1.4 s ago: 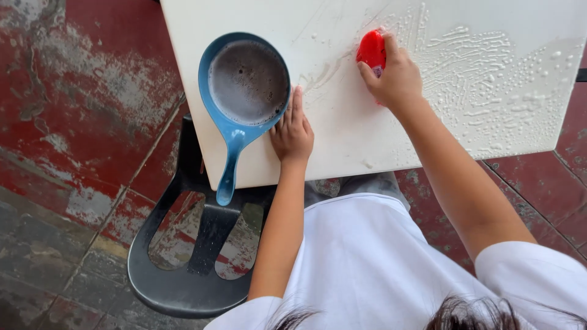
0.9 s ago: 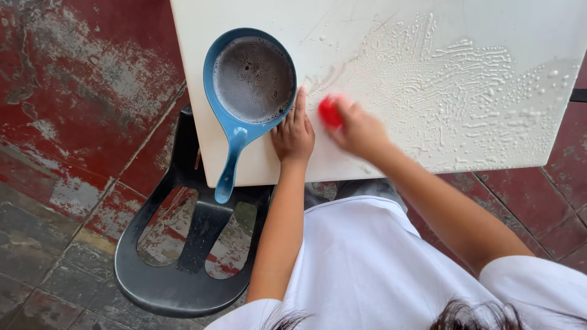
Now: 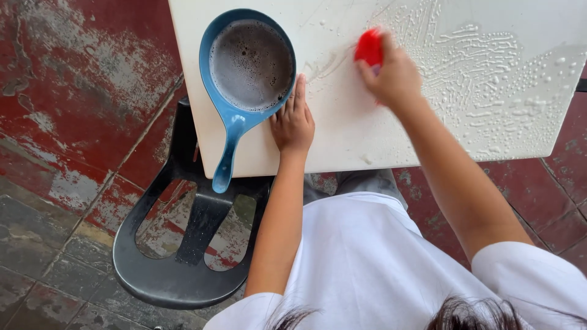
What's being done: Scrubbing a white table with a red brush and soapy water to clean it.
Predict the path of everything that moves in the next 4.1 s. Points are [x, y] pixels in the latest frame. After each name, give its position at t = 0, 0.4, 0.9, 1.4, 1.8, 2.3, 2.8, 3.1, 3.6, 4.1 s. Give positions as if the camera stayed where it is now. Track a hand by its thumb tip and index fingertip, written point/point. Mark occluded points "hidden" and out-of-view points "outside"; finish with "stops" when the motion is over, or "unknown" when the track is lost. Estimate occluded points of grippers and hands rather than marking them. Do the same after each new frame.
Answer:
red scrub brush: [372, 60] [376, 56] [335, 99] [257, 89] [344, 62] [371, 58] [339, 106] [363, 71] [354, 87] [372, 56]
left hand: [303, 104]/[300, 77] [303, 102]/[299, 77] [302, 104]/[298, 77] [307, 109]/[293, 95] [304, 104]/[299, 79] [305, 105]/[306, 79] [306, 102]/[311, 77] [310, 103]/[321, 80] [311, 103]/[322, 81] [309, 100]/[315, 77]
right hand: [353, 73]/[368, 51] [351, 72]/[368, 44] [328, 97]/[343, 66] [231, 83]/[246, 54] [331, 53]/[335, 30] [350, 80]/[362, 49] [340, 104]/[351, 73] [353, 84]/[367, 46] [346, 100]/[351, 63] [353, 72]/[369, 39]

